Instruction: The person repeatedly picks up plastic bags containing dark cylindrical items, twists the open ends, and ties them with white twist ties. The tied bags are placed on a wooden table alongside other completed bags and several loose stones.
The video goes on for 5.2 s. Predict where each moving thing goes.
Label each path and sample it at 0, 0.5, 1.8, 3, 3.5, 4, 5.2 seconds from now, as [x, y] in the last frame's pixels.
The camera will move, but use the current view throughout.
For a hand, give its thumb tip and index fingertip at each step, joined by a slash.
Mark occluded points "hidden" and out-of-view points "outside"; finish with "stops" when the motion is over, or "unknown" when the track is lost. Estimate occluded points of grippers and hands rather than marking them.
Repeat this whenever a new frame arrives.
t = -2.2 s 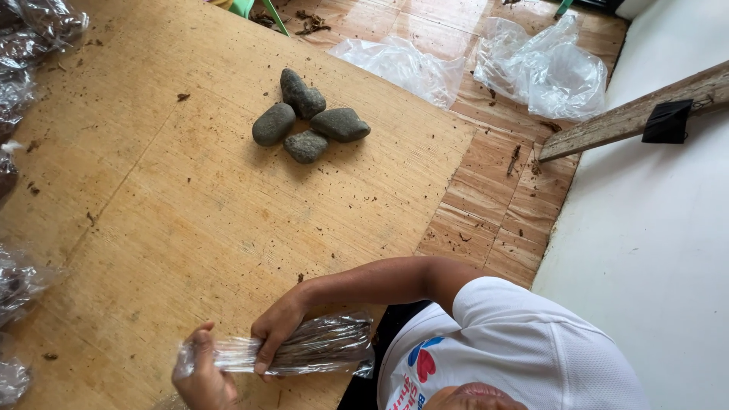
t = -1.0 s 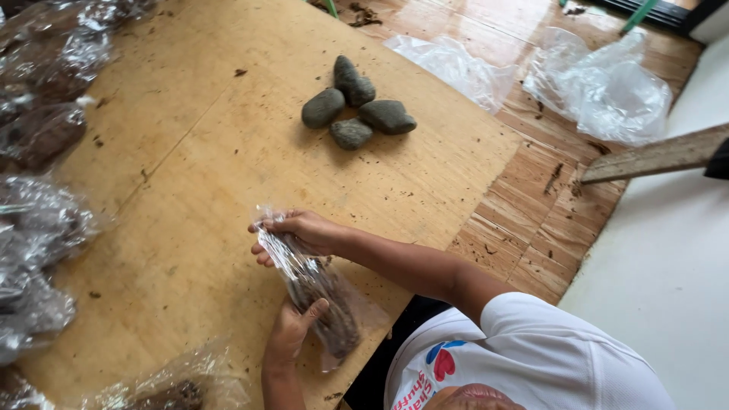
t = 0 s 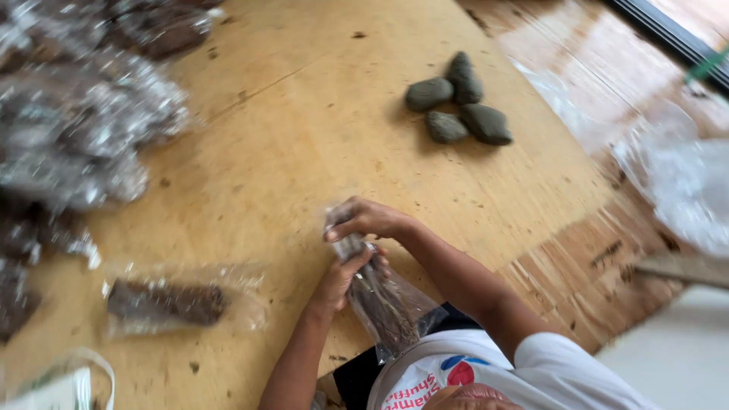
clear plastic bag of dark dried leaves: [378, 301] [368, 303] [357, 310] [289, 243] [302, 223] [284, 277] [366, 315]
left hand: [376, 250]/[383, 246] [370, 252]/[388, 248] [352, 253]/[357, 278] [211, 254]/[232, 238] [186, 265]/[197, 231] [225, 247]/[237, 249] [358, 255]/[371, 266]
right hand: [326, 240]/[329, 236] [327, 228]/[331, 223] [337, 190]/[323, 201] [327, 201]/[332, 217] [340, 190]/[339, 209] [327, 199]/[312, 217] [318, 225]/[315, 239]

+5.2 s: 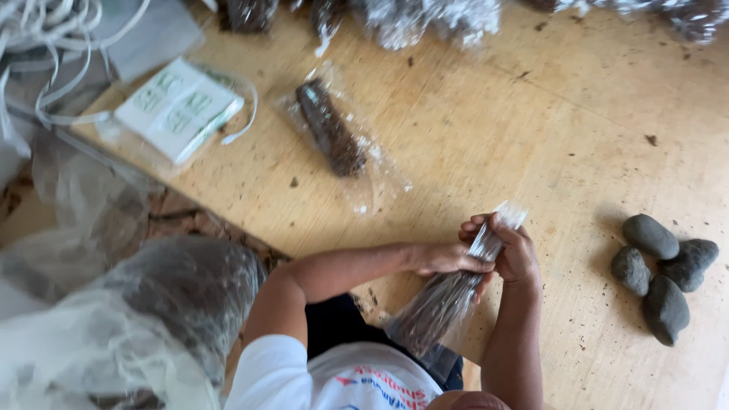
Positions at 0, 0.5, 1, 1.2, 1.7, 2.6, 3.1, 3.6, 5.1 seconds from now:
clear plastic bag of dark dried leaves: [442, 303] [446, 308] [454, 311] [444, 317] [453, 288] [448, 281] [438, 296] [399, 251] [405, 253]
left hand: [496, 266]/[490, 282] [502, 267]/[480, 289] [505, 268]/[488, 291] [507, 278]/[483, 301] [498, 241]/[488, 263] [490, 220]/[480, 238] [498, 259]/[481, 272] [471, 237]/[453, 248] [480, 220]/[455, 236]
right hand: [493, 214]/[473, 218] [496, 216]/[482, 232] [516, 218]/[507, 227] [511, 220]/[505, 224] [517, 221]/[498, 223] [502, 216]/[540, 194] [489, 222]/[492, 213] [484, 253]/[477, 266] [518, 228]/[507, 244]

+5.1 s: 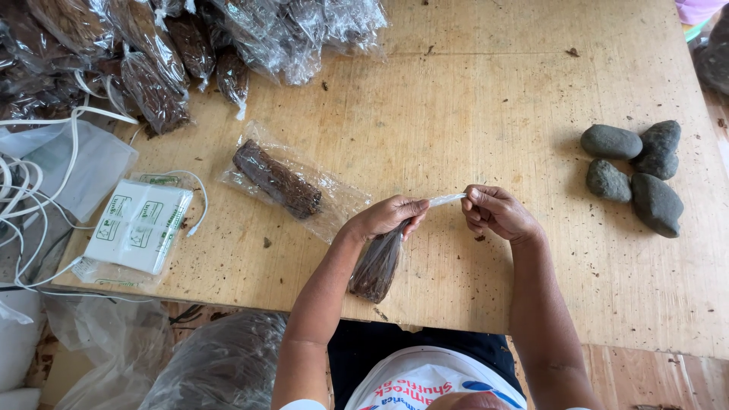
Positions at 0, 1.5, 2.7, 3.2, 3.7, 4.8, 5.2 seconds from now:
clear plastic bag of dark dried leaves: [379, 260] [410, 277] [371, 259] [378, 262] [405, 245] [416, 272] [408, 270]
left hand: [431, 200]/[416, 224] [457, 222]/[459, 242] [416, 196]/[406, 218] [424, 198]/[409, 221] [417, 179]/[425, 195] [442, 202]/[442, 223] [437, 196]/[437, 212]
right hand: [470, 191]/[467, 210] [454, 194]/[453, 200] [440, 211]/[441, 222] [476, 177]/[476, 200] [489, 172]/[468, 182] [487, 167]/[485, 160] [445, 206]/[425, 181]

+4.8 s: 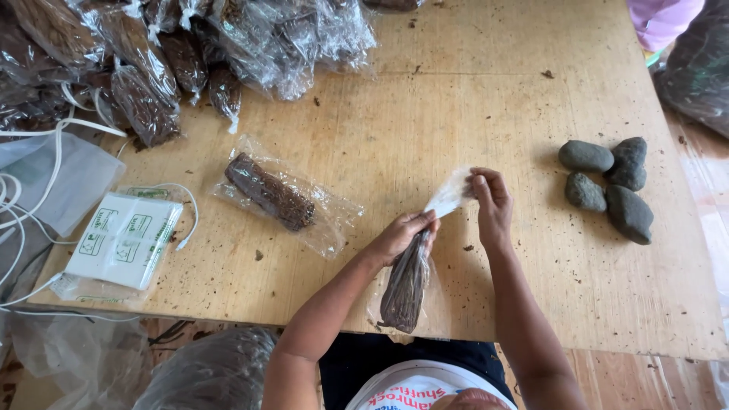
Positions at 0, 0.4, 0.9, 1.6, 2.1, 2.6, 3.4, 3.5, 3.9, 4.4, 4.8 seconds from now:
clear plastic bag of dark dried leaves: [408, 282] [400, 280] [381, 279] [419, 303] [408, 299] [409, 273] [478, 153] [425, 161] [446, 180] [428, 261] [453, 272]
left hand: [432, 213]/[432, 234] [427, 207]/[427, 222] [435, 220]/[432, 237] [455, 252]/[452, 270] [436, 215]/[442, 237] [421, 229]/[415, 231] [417, 193]/[416, 194] [421, 193]/[416, 197] [429, 206]/[416, 212] [436, 214]/[434, 217] [437, 219]/[432, 220]
right hand: [474, 179]/[472, 172] [435, 217]/[416, 192] [429, 218]/[429, 217] [471, 212]/[464, 208] [461, 210]/[451, 208] [455, 211]/[452, 203] [434, 205]/[432, 200] [430, 206]/[429, 203] [436, 214]/[429, 214] [442, 215]/[435, 217] [443, 208]/[437, 211]

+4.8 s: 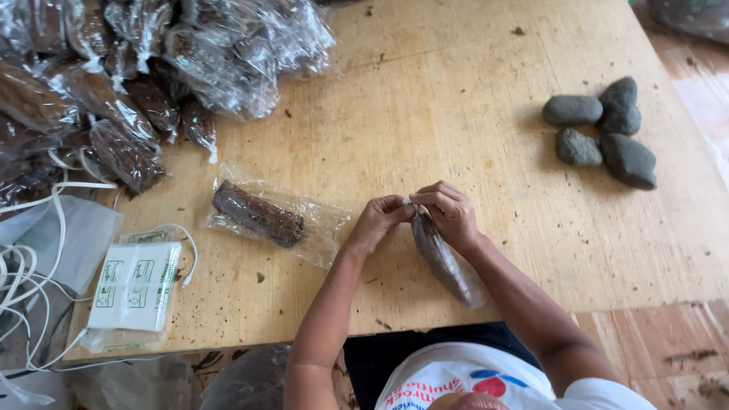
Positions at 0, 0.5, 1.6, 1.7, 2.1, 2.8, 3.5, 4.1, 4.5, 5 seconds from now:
clear plastic bag of dark dried leaves: [442, 257] [446, 257] [410, 257] [403, 256] [395, 257] [395, 257] [398, 257] stops
left hand: [418, 206]/[414, 207] [418, 207]/[416, 211] [405, 199]/[408, 194] [402, 196]/[404, 192] [411, 200]/[404, 193] [416, 203]/[407, 196] [420, 201]/[419, 195] [424, 204]/[425, 189] [428, 206]/[425, 213] [433, 207]/[430, 215]
right hand: [418, 196]/[413, 199] [418, 196]/[414, 198] [407, 209]/[410, 204] [406, 209]/[408, 203] [407, 206]/[406, 194] [418, 198]/[413, 196] [422, 195]/[419, 193] [426, 191]/[423, 187] [430, 189]/[427, 183] [432, 186]/[430, 180]

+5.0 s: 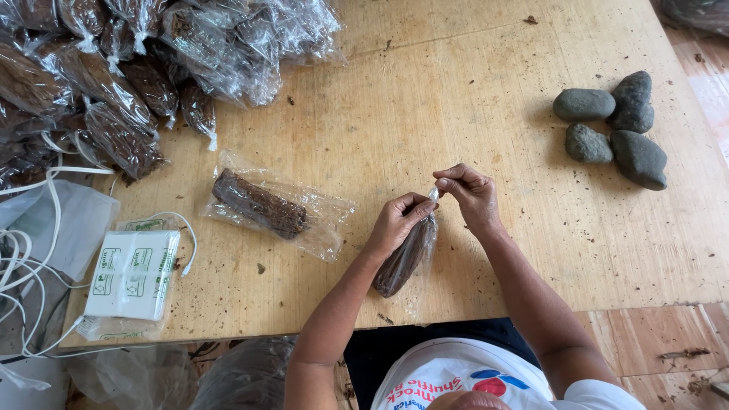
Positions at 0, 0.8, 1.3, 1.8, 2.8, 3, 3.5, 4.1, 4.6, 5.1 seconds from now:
clear plastic bag of dark dried leaves: [407, 254] [403, 239] [412, 241] [411, 240] [400, 179] [405, 178] [381, 192] [393, 197] [411, 193] [417, 200]
left hand: [439, 202]/[435, 209] [411, 184]/[406, 181] [400, 182]/[384, 178] [398, 183]/[386, 173] [322, 166]/[322, 163] [371, 169]/[357, 151] [368, 179]/[363, 170] [386, 187]/[376, 180] [373, 181]/[374, 175] [383, 178]/[383, 187]
right hand: [438, 180]/[436, 174] [402, 215]/[401, 182] [394, 220]/[395, 208] [393, 223]/[394, 212] [429, 199]/[431, 168] [424, 194]/[429, 169] [419, 197]/[420, 182] [425, 187]/[426, 181] [454, 163]/[446, 177] [458, 161]/[453, 168]

